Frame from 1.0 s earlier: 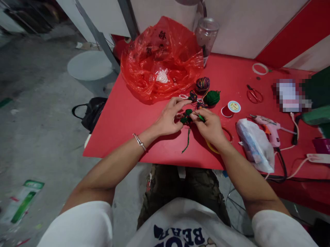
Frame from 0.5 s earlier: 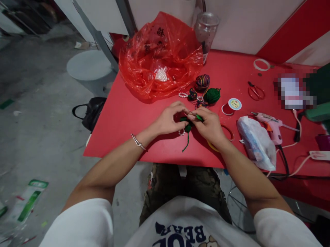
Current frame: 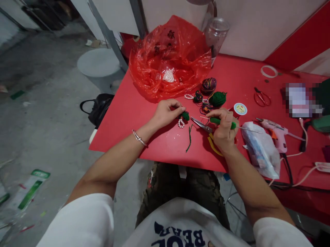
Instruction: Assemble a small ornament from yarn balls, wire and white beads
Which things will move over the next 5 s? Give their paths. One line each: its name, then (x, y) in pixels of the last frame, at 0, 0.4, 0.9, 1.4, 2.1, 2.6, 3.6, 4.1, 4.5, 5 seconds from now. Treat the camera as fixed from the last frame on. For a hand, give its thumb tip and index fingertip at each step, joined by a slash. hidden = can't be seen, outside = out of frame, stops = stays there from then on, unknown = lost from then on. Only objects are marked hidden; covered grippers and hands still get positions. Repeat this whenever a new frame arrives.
green-handled crochet hook: (218, 121) (201, 132) (199, 134) (199, 133) (199, 134) (200, 133) (199, 130) (200, 130) (201, 128) (200, 127)
left hand: (186, 108)/(182, 112) (181, 110)/(184, 112) (182, 122)/(188, 116) (184, 121)/(189, 115) (186, 110)/(184, 114) (187, 110)/(185, 112) stops
right hand: (228, 114)/(205, 117) (191, 128)/(186, 127) (190, 129)/(185, 126) (190, 126)/(185, 123) (189, 125)/(184, 121) (191, 125)/(185, 120) (190, 124)/(184, 122) stops

